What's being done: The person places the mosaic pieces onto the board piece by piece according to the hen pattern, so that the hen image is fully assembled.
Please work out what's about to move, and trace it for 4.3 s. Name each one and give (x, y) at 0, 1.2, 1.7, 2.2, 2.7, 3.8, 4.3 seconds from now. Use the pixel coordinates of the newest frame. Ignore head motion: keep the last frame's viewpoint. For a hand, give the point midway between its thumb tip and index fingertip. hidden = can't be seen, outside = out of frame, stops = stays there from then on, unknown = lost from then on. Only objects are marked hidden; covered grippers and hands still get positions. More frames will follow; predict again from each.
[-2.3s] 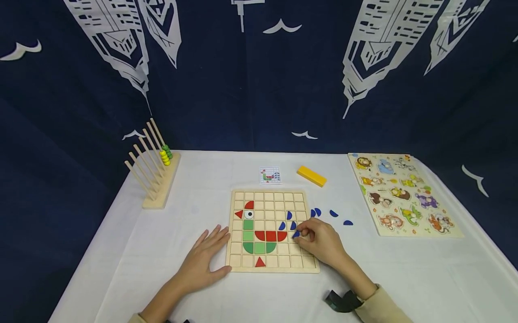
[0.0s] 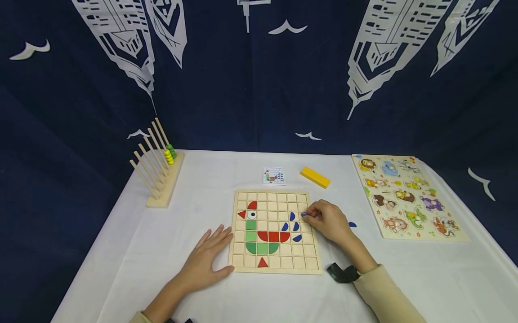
blue semicircle mosaic piece: hidden (320, 211) (317, 213) (314, 212) (310, 218) (306, 226) (306, 226)
right hand: (312, 216) (327, 211) (324, 213) (320, 214) (315, 220) (348, 216) (344, 215)

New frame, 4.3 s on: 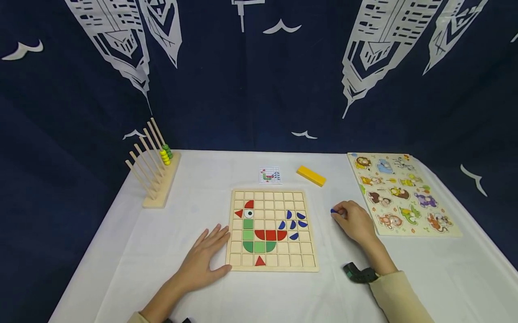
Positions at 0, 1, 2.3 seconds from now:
blue semicircle mosaic piece: (333, 211) (305, 237) (305, 237)
right hand: (340, 213) (318, 231) (351, 218)

